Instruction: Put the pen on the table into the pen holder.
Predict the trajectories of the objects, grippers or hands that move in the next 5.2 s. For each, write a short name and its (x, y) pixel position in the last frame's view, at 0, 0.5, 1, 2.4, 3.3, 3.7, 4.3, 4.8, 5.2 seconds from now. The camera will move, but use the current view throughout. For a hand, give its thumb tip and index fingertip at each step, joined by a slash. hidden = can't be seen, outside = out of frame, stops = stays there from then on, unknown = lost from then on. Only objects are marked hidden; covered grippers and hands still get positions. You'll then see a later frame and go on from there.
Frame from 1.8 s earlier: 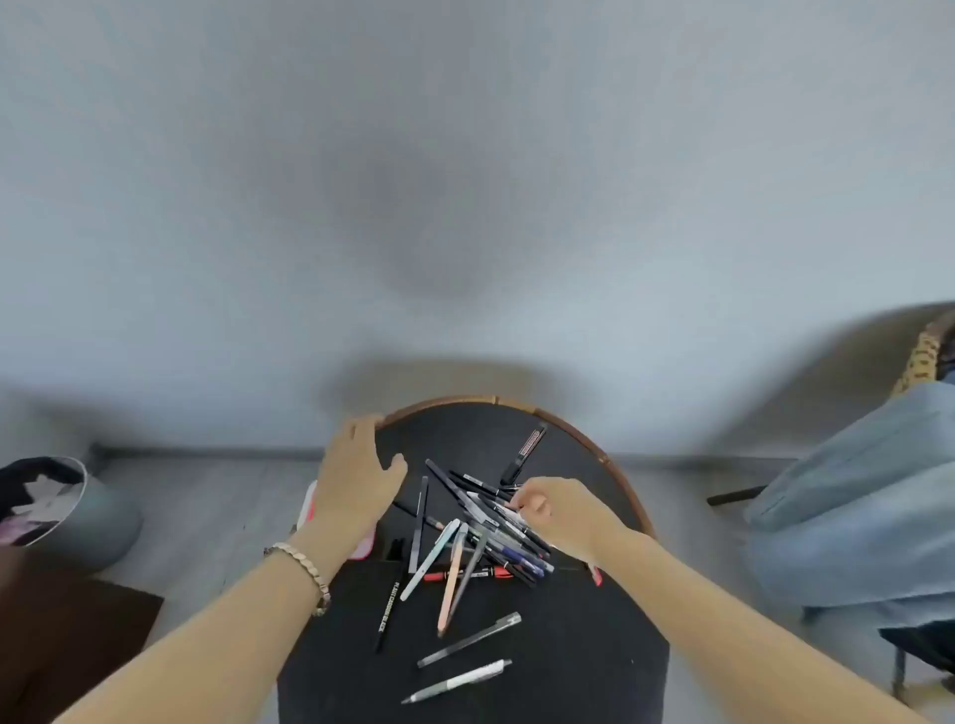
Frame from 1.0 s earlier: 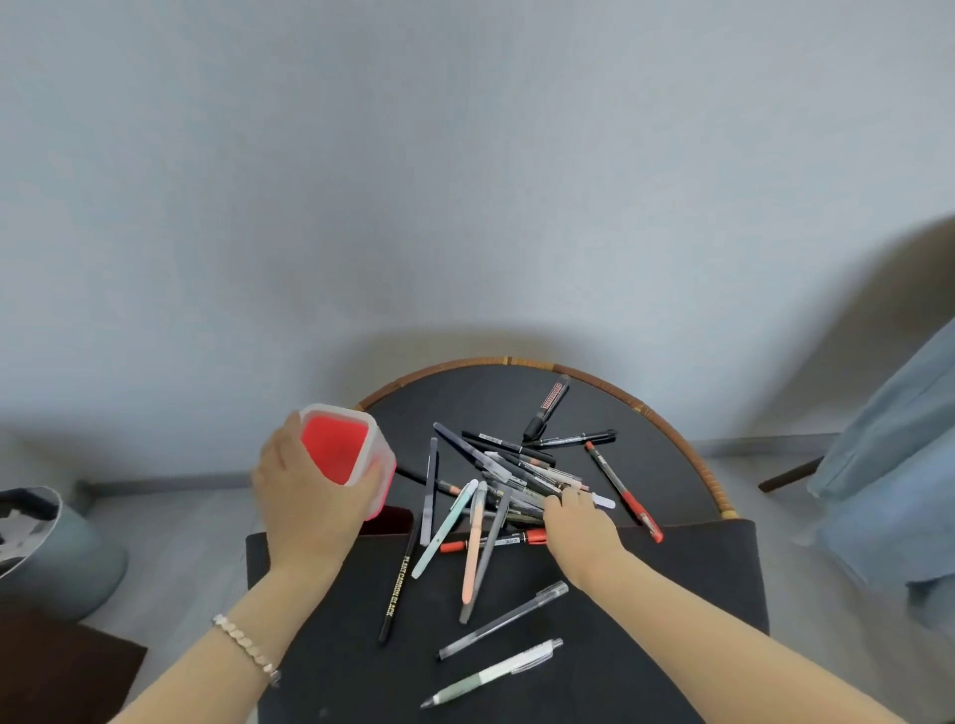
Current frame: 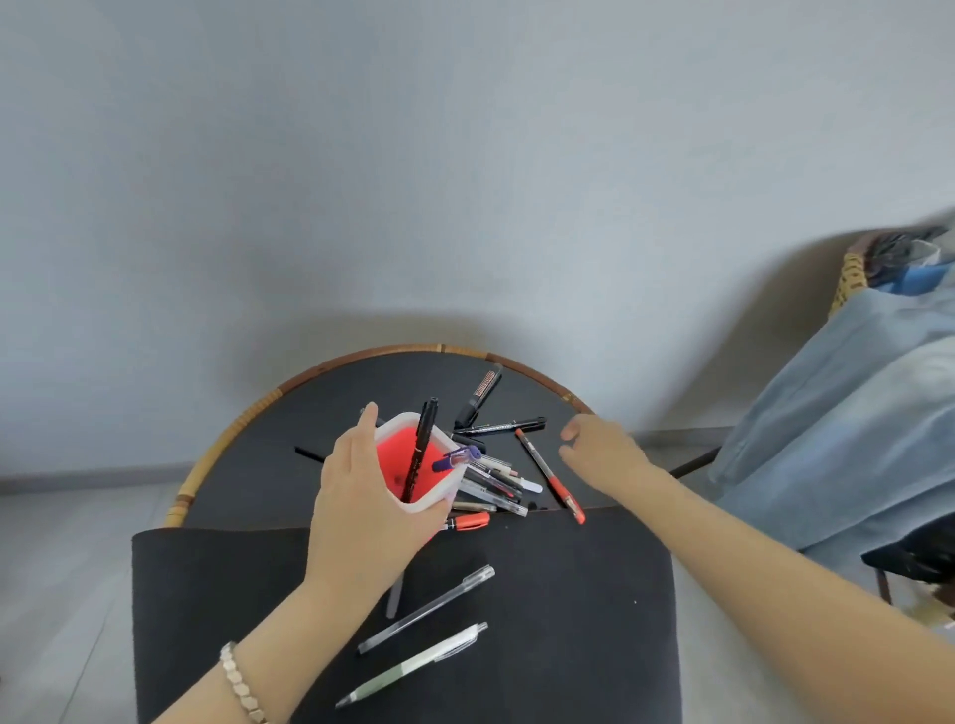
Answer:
white and pink pen holder: (419, 469) (389, 495) (387, 514) (590, 494) (535, 520) (523, 549) (547, 548) (550, 539) (532, 543)
red pen and white pen bunch: (549, 475) (498, 466) (535, 423) (548, 480) stops
white-green pen and clear pen bunch: (419, 637) (419, 637) (419, 637) (451, 625) (443, 384) (512, 454) (519, 486) (526, 515) (526, 515)
mint and peach pen bunch: (380, 513) (380, 513) (380, 513) (380, 513) (380, 513) (380, 513) (380, 513) (392, 490) (368, 429)
left hand: (463, 485)/(378, 398) (437, 511)/(347, 426) (435, 536)/(347, 445) (474, 618)/(458, 568) (444, 360)/(470, 359) (531, 434)/(536, 410) (552, 490)/(569, 446) (385, 513)/(379, 491) (390, 432)/(398, 434)
right hand: (571, 442)/(565, 436) (520, 477)/(507, 473) (565, 446)/(569, 459) (559, 508)/(604, 452) (506, 542)/(539, 480) (496, 565)/(508, 486) (494, 582)/(529, 486) (504, 567)/(558, 478) (504, 569)/(542, 496)

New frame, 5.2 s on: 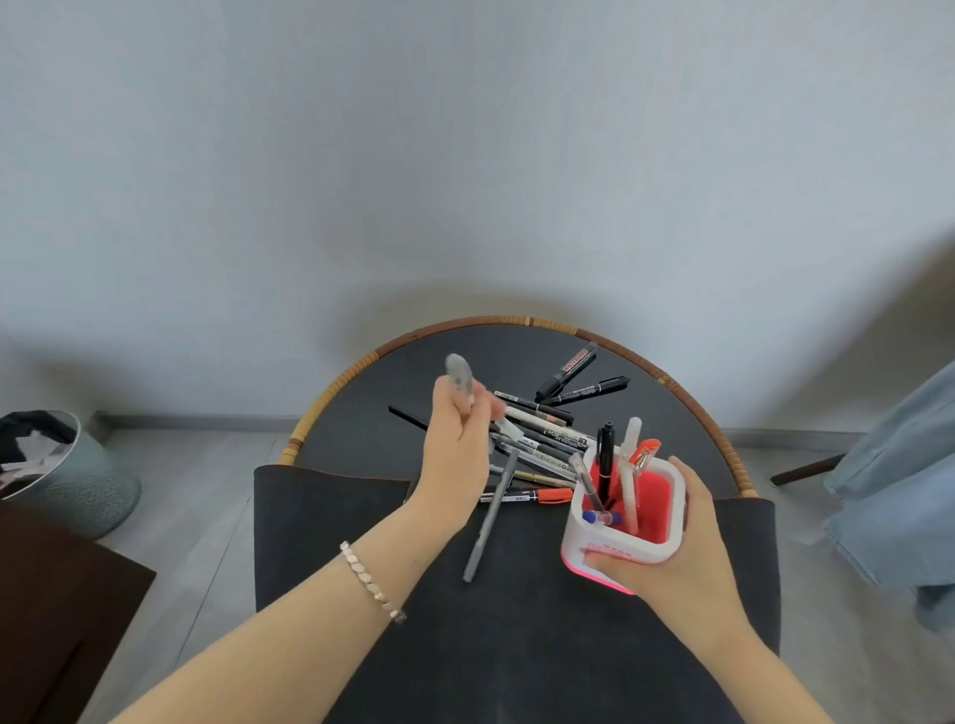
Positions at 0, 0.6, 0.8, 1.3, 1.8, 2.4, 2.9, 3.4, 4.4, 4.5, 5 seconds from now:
white and pink pen holder: (622, 522) (608, 548) (623, 553) (592, 543) (592, 540) (594, 544) (595, 542) (606, 551) (643, 558) (622, 551) (590, 566)
mint and peach pen bunch: (463, 388) (613, 486) hidden hidden hidden hidden hidden hidden hidden hidden hidden
black pencil with gold lettering: (401, 527) (401, 527) (401, 527) (411, 489) (433, 445) (589, 457) (551, 426) (609, 509) hidden hidden hidden
slim translucent gray pen: (439, 438) (439, 438) (439, 438) (439, 438) (446, 431) (596, 517) (588, 492) (588, 492) hidden hidden hidden
red and black marker: (524, 496) (524, 496) (524, 496) (524, 496) (524, 496) (524, 496) (524, 496) (524, 496) (523, 476) (490, 447) (595, 445)
gray pen: (489, 517) (489, 517) (489, 517) (489, 517) (489, 517) (489, 517) (489, 517) (500, 505) (509, 495) (480, 466) (575, 449)
left hand: (482, 395)/(490, 397) (604, 473)/(632, 442) (625, 496)/(646, 455) (412, 497)/(400, 492) (438, 462)/(428, 467) (595, 476)/(580, 478) (545, 415)/(570, 385) (603, 485)/(632, 455) (500, 496)/(483, 493) (474, 483)/(470, 499) (564, 476)/(582, 501)
right hand: (590, 544)/(636, 476) (571, 595)/(601, 496) (552, 560)/(597, 495) (564, 569)/(591, 519) (567, 583)/(590, 515) (558, 567)/(592, 515) (563, 570)/(589, 519) (562, 564)/(592, 503) (641, 591)/(648, 513) (615, 587)/(623, 510) (681, 453)/(707, 371)

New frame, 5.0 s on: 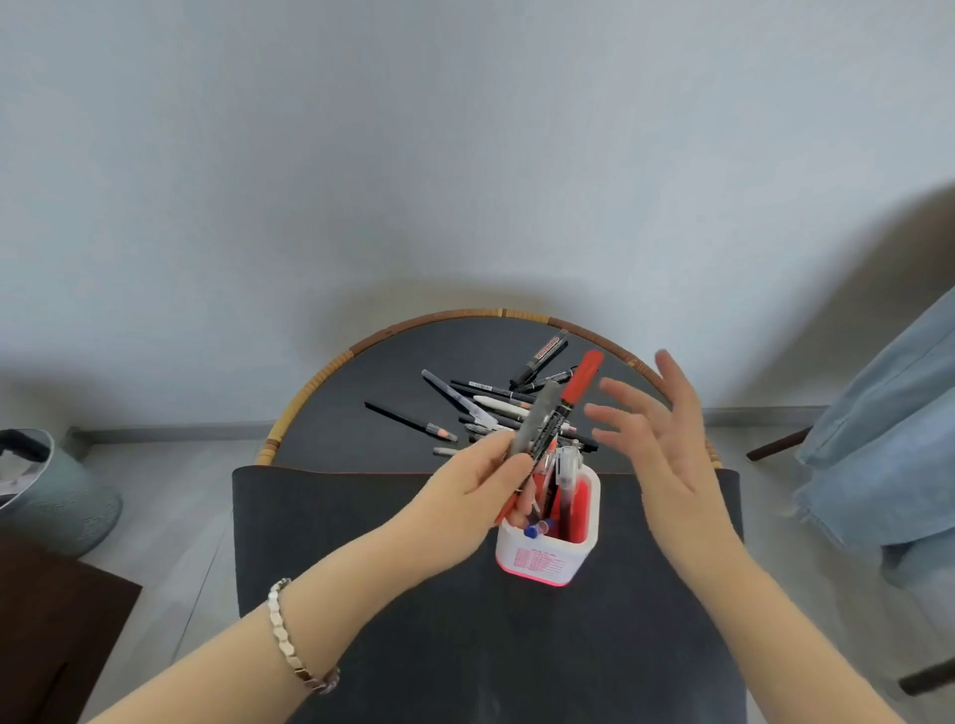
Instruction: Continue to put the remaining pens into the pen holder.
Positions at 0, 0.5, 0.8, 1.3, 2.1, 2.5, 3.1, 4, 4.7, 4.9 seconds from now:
white and pink pen holder: (548, 531) (548, 531) (548, 531) (553, 525) (442, 503) (436, 505) (434, 508) (440, 504) (434, 507) (433, 508)
red and black marker: (555, 422) (619, 479) (640, 446) (468, 468) stops
gray pen: (533, 425) (540, 439) (535, 450) (538, 483) hidden hidden hidden hidden hidden hidden
bunch of black and clear gel pens: hidden hidden (562, 434) (562, 434) (549, 425) (510, 421) (420, 448) hidden hidden hidden
bunch of translucent gray pens: hidden hidden hidden hidden (527, 450) (527, 450) (529, 446) (531, 441) (529, 428) (510, 402)
left hand: (527, 454)/(544, 476) (557, 447)/(564, 402) (544, 456)/(556, 387) (575, 548)/(566, 419) (470, 517)/(426, 410) (465, 515)/(422, 410) (472, 511)/(428, 408) (465, 516)/(417, 412) stops
right hand: (622, 419)/(650, 344) (611, 446)/(623, 394) (640, 422)/(686, 366) (640, 429)/(626, 414) (581, 443)/(574, 428) (578, 423)/(587, 449) (409, 432)/(409, 400) (572, 458)/(563, 450) (566, 447)/(571, 462) (563, 425)/(584, 452)

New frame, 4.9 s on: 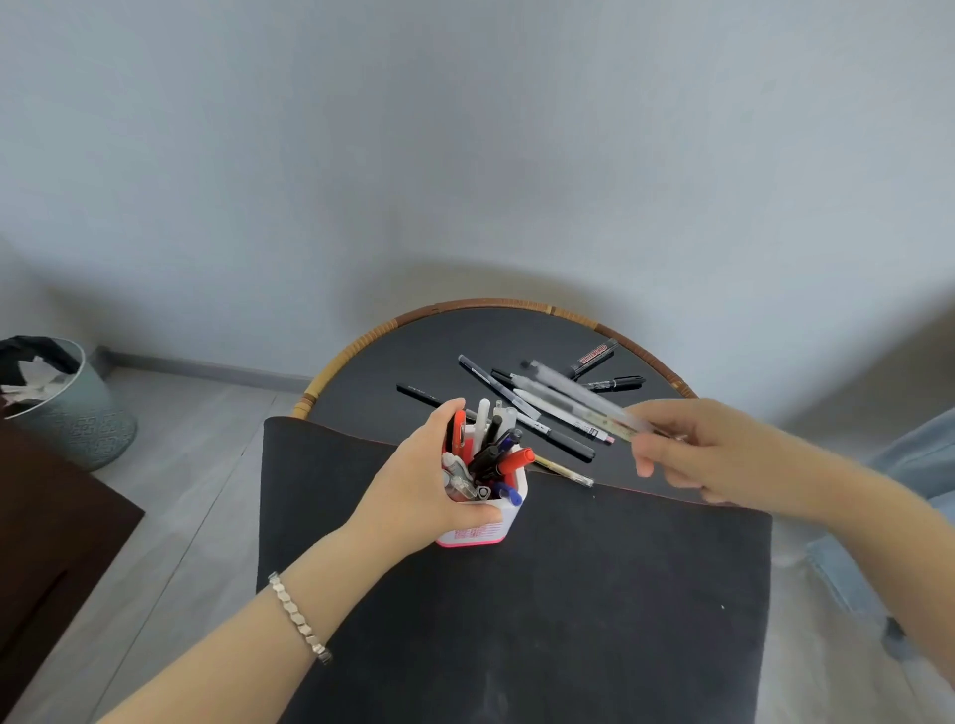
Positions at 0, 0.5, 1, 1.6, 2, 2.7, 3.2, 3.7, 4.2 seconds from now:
white and pink pen holder: (482, 494) (481, 499) (483, 487) (482, 472) (480, 480) stops
bunch of translucent gray pens: (585, 403) (480, 429) hidden hidden hidden hidden hidden hidden hidden
bunch of white pens: (567, 418) (567, 418) (546, 398) (567, 410) (566, 397) (478, 416) hidden hidden hidden
bunch of gray-blue and gold pens: (497, 385) (497, 385) (497, 385) (497, 385) (497, 385) (497, 385) (497, 385) (493, 385) (530, 382)
left hand: (505, 509)/(470, 399) (511, 509)/(488, 416) (508, 505)/(490, 438) (511, 512)/(479, 407) (509, 505)/(482, 418) (508, 508)/(475, 401) (505, 513)/(482, 410) (510, 511)/(491, 417) (509, 511)/(489, 417)
right hand: (632, 437)/(652, 468) (480, 388)/(475, 388) (573, 404)/(577, 391) (593, 453)/(588, 437) (617, 404)/(583, 427) (465, 415)/(490, 350) (523, 394)/(508, 370) (530, 424)/(518, 400) (540, 415)/(538, 401)

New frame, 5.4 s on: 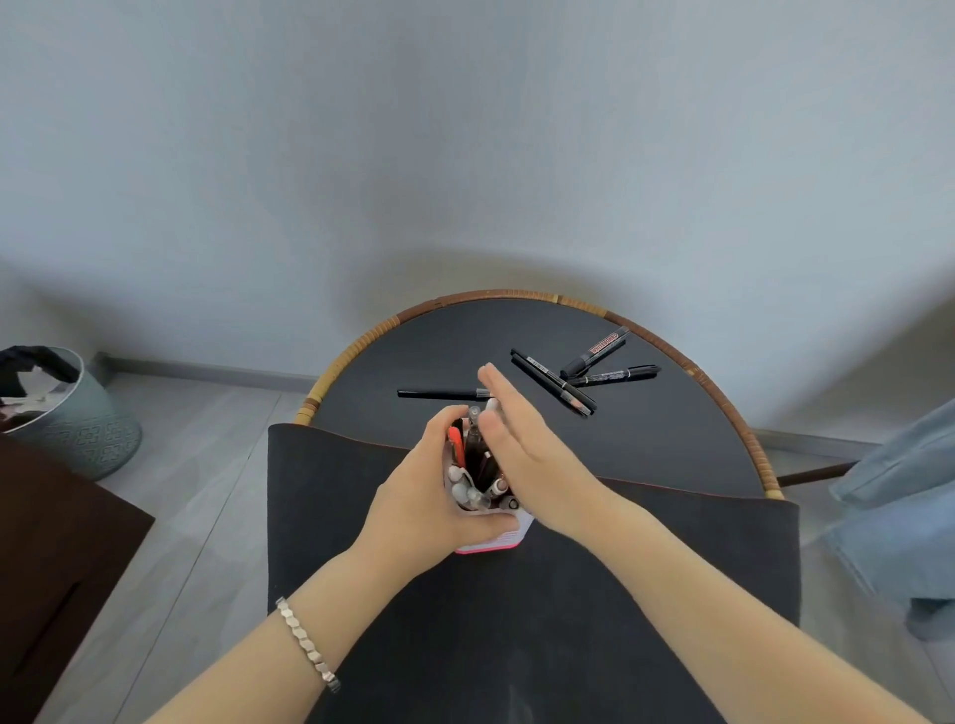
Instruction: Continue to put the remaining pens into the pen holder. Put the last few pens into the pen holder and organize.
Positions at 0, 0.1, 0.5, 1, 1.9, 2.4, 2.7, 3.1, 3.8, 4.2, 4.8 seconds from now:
white and pink pen holder: (489, 503) (495, 501) (496, 501) (502, 502) (711, 452) (720, 456) (719, 458) (677, 470) (685, 480) (701, 481) (572, 446)
pair of black pencils with pink bands: (445, 394) (445, 394) (445, 394) (445, 394) (477, 393) (570, 391) (570, 398) (660, 360) (701, 413) hidden hidden
left hand: (528, 522)/(496, 414) (523, 523)/(503, 421) (533, 526)/(500, 413) (528, 521)/(510, 417) (479, 395)/(476, 383) (569, 393)/(573, 382) (563, 394)/(566, 391) (648, 342)/(677, 327) (680, 414)/(713, 378) (726, 451)/(712, 389) (557, 446)/(554, 369)
right hand: (477, 411)/(475, 364) (514, 404)/(497, 365) (536, 448)/(523, 425) (516, 437)/(502, 424) (690, 463)/(722, 417) (679, 473)/(733, 427) (684, 464)/(722, 419) (639, 487)/(676, 436) (630, 493)/(684, 429) (635, 489)/(680, 426) (625, 440)/(617, 367)

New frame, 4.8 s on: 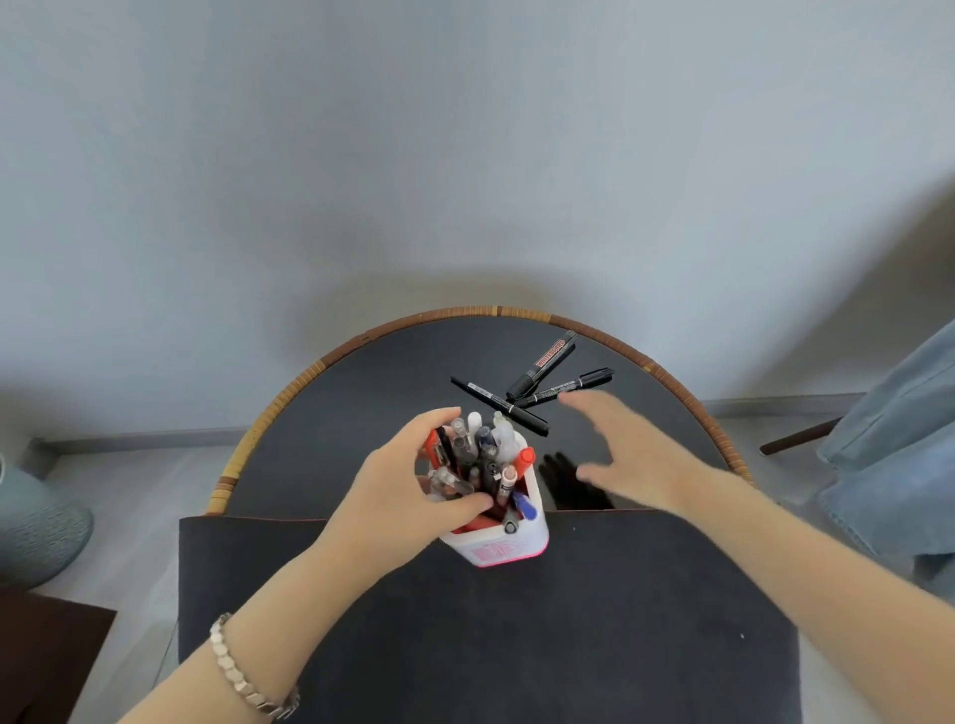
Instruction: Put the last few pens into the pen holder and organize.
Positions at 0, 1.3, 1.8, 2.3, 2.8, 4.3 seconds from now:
white and pink pen holder: (494, 509) (475, 549) stops
slim black marker with white label: (500, 405) (620, 388) (544, 514) (469, 488) (499, 502) hidden
slim black marker: (567, 387) (680, 376) (599, 430) (465, 414) (655, 510) hidden
thick black marker with red label: (540, 367) (540, 367) (540, 367) (540, 367) (540, 367) (524, 395)
left hand: (487, 502)/(472, 411) (562, 577)/(548, 442) (466, 472)/(471, 467) (488, 482)/(498, 462) (481, 479)/(506, 457) (517, 484)/(499, 435)
right hand: (574, 469)/(554, 387) (653, 417)/(653, 426) (590, 496)/(604, 507) (468, 448)/(476, 440) (661, 496)/(641, 502) (523, 397)/(528, 387)

